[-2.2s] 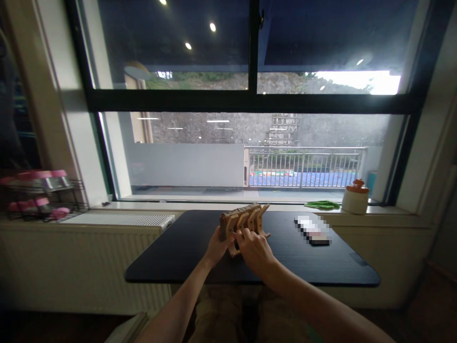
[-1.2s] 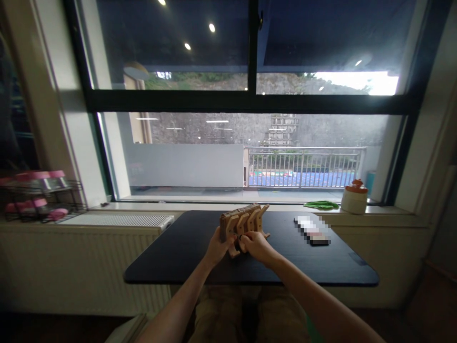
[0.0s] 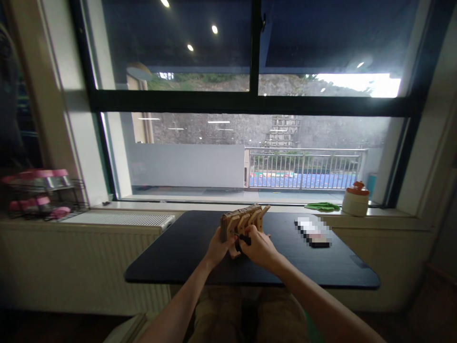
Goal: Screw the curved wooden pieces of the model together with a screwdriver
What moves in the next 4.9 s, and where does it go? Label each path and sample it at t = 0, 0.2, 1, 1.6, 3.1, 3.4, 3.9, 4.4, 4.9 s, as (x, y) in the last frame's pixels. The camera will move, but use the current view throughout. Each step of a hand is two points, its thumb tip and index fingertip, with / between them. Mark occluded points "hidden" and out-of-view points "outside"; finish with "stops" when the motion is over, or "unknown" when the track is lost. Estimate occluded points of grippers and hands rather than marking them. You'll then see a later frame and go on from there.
right hand: (243, 240)/(246, 234) (246, 239)/(246, 239) (244, 243)/(243, 233) (245, 242)/(244, 243) (247, 240)/(249, 238) (248, 239)/(246, 241) (246, 238)/(249, 242) (244, 239)/(245, 238) (247, 240)/(248, 242)

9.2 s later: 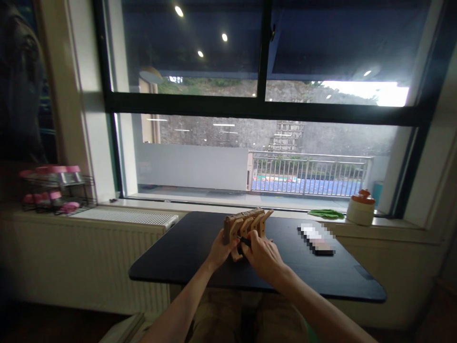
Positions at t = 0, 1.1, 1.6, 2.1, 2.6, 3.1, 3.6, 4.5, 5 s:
small black screwdriver: (246, 242) (248, 242) (244, 240) (247, 240) (243, 239) (252, 238) (242, 236) stops
right hand: (249, 245)/(250, 240) (249, 243)/(252, 239) (246, 240)/(249, 241) (246, 241)/(250, 239) (248, 242)/(249, 244) (251, 240)/(250, 237) (245, 240)/(241, 235) (242, 239)/(237, 233) (244, 237)/(239, 231)

